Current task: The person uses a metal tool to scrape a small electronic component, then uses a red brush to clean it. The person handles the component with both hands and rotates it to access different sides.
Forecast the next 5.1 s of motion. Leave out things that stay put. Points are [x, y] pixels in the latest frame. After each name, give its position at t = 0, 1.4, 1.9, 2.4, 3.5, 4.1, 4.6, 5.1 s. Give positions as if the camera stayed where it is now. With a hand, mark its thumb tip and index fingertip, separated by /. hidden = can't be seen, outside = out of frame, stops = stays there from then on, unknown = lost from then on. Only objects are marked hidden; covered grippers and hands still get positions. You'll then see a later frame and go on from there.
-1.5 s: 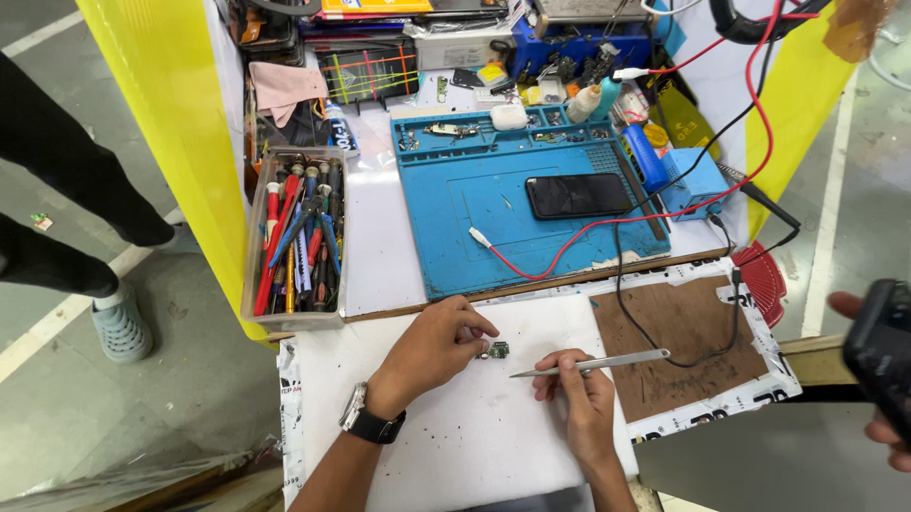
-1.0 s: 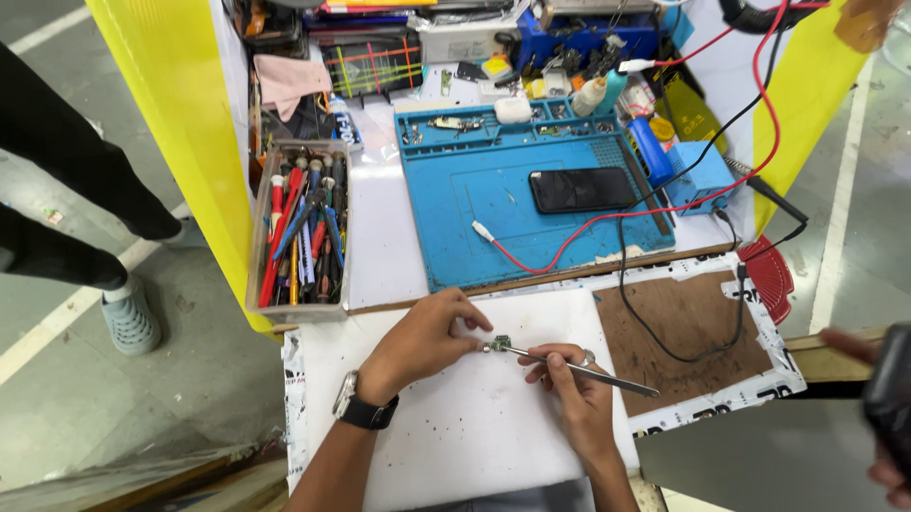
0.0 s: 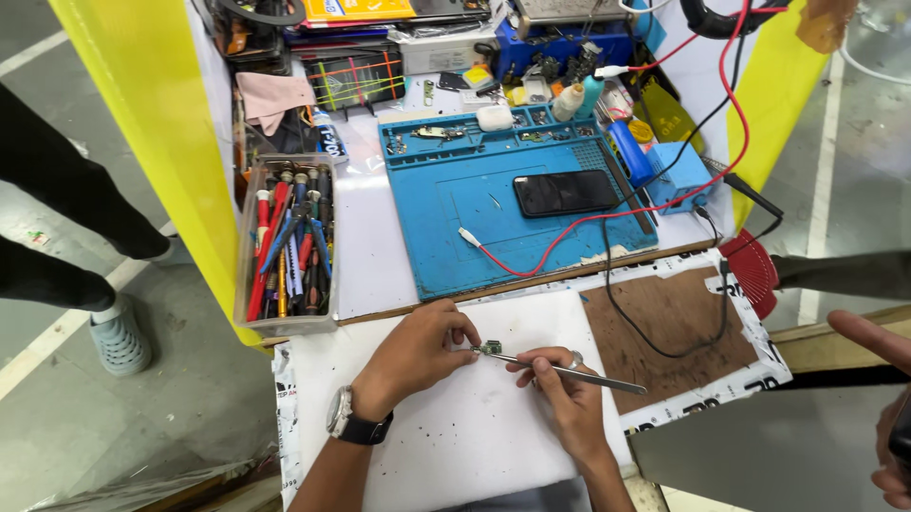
small green circuit board: [490, 347] [477, 368] [479, 364] [483, 363] [482, 367] [489, 369] stops
left hand: [475, 359]/[472, 347] [466, 389]/[463, 365] [464, 382]/[460, 367] [465, 382]/[463, 371] [461, 385]/[458, 377] [472, 383]/[468, 370] stops
right hand: [539, 362]/[523, 361] [527, 369]/[514, 359] [533, 370]/[521, 356] [524, 379]/[523, 364] [530, 375]/[527, 364] [525, 375]/[522, 367] stops

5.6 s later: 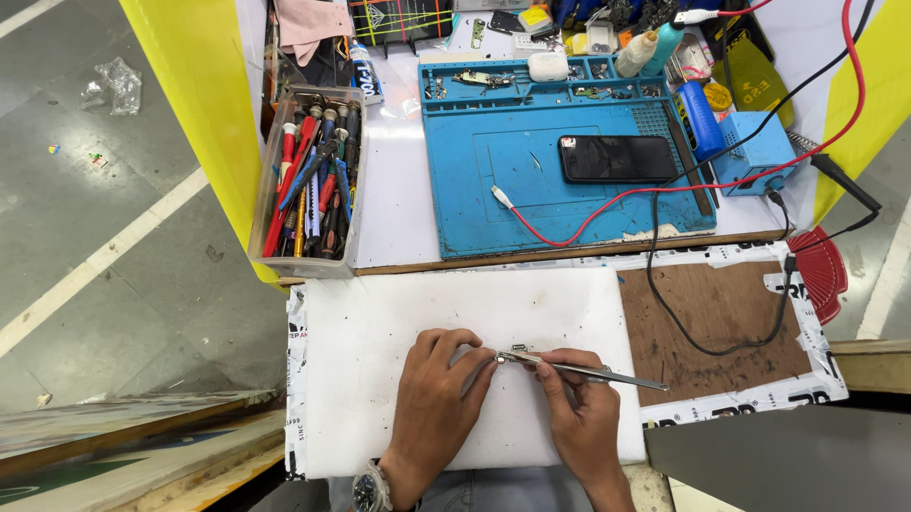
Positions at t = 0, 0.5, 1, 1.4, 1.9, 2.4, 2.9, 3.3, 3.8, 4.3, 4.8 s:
metal scalpel: [584, 371] [594, 370] [593, 369] [594, 369] [592, 367] [594, 371] [586, 372] [584, 371] [588, 372] [595, 377] [602, 382]

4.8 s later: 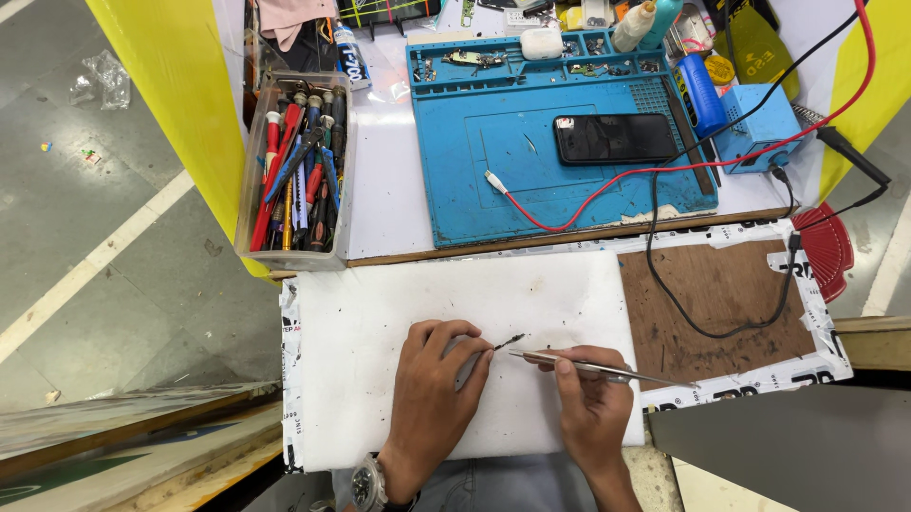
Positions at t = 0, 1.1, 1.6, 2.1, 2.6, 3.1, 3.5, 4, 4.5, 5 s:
small green circuit board: [508, 341] [511, 346] [507, 348] [511, 371] [510, 371] [507, 376] [507, 378] stops
metal scalpel: [601, 370] [585, 366] [596, 378] [615, 419] [611, 432] [610, 420] [617, 408] [610, 438] [574, 382] [609, 444]
left hand: [488, 358]/[484, 348] [496, 362]/[492, 343] [496, 367]/[494, 354] [495, 380]/[494, 366] [488, 383]/[490, 372] [484, 382]/[487, 376] [486, 385]/[485, 376] [485, 387]/[486, 379] stops
right hand: [562, 361]/[566, 352] [547, 363]/[551, 352] [558, 377]/[574, 357] [556, 399]/[601, 367] [552, 410]/[581, 393] [546, 405]/[561, 393] [577, 396]/[579, 387] [552, 415]/[568, 403] [556, 386]/[549, 379] [541, 412]/[566, 409]

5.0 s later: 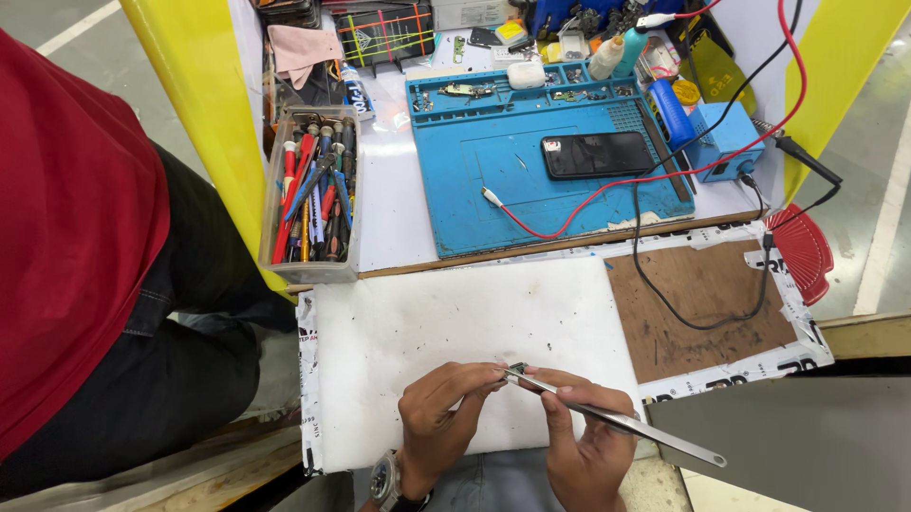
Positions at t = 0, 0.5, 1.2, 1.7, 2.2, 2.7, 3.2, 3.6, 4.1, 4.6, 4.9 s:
metal scalpel: [609, 417] [607, 421] [606, 422] [596, 374] [610, 390] [607, 412] [596, 363] [567, 376] [575, 370] stops
right hand: [546, 394]/[569, 388] [545, 397]/[566, 391] [543, 396]/[566, 390] [555, 371]/[564, 366] [565, 385]/[576, 377] [546, 392]/[564, 386] [586, 362]/[575, 361] [546, 370]/[528, 381] [537, 371]/[531, 383] stops

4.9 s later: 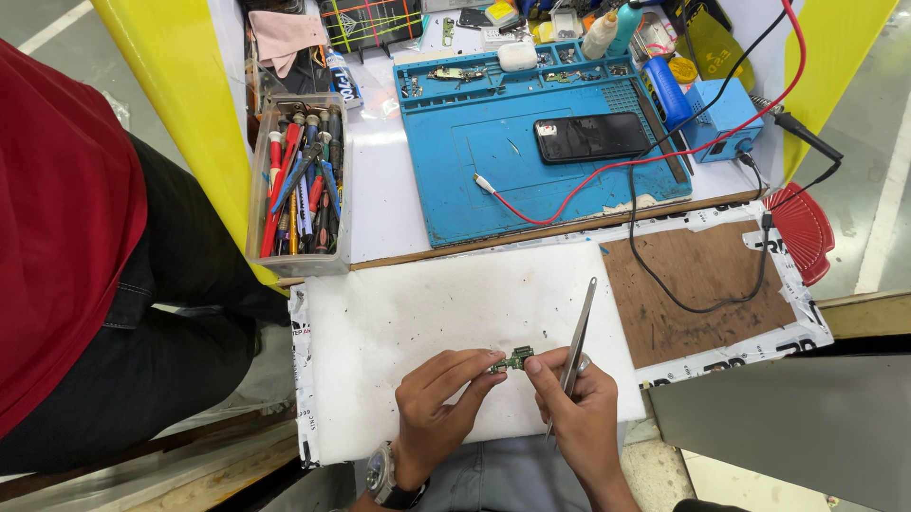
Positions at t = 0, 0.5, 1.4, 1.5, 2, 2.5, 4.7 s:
metal scalpel: [574, 357] [568, 364] [610, 396] [610, 398] [603, 370] [602, 359] [477, 203]
small whitish dropper bottle: [601, 34] [601, 34] [601, 34] [601, 34] [601, 34] [601, 34] [575, 19]
left hand: [501, 374]/[495, 353] [497, 371]/[497, 360] [485, 362]/[487, 354] stops
right hand: [534, 362]/[529, 372] [535, 361]/[531, 377] [534, 384]/[561, 370] [533, 384]/[560, 370] [529, 373]/[551, 361] [546, 365]/[560, 353] [590, 36]/[611, 29]

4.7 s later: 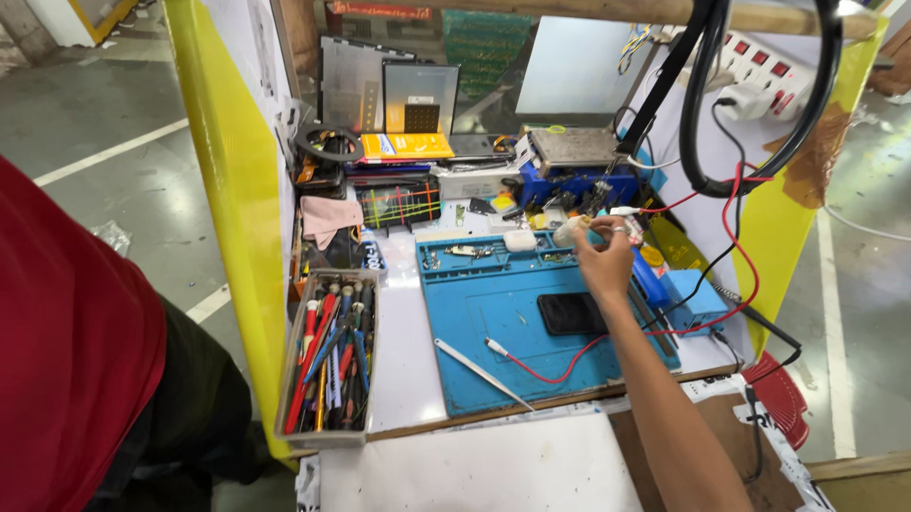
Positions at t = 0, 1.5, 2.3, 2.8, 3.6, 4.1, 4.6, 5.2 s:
small green circuit board: hidden outside [485, 509] [485, 502] [492, 484] [491, 481] [487, 481] [483, 480]
small whitish dropper bottle: [572, 230] outside outside [590, 233] [586, 204] [579, 230] stops
right hand: [578, 231]/[594, 226] outside outside/[529, 500] [588, 236]/[605, 214] [584, 208]/[607, 186] [570, 245]/[594, 202] [385, 321]/[374, 311] [308, 310]/[339, 302]

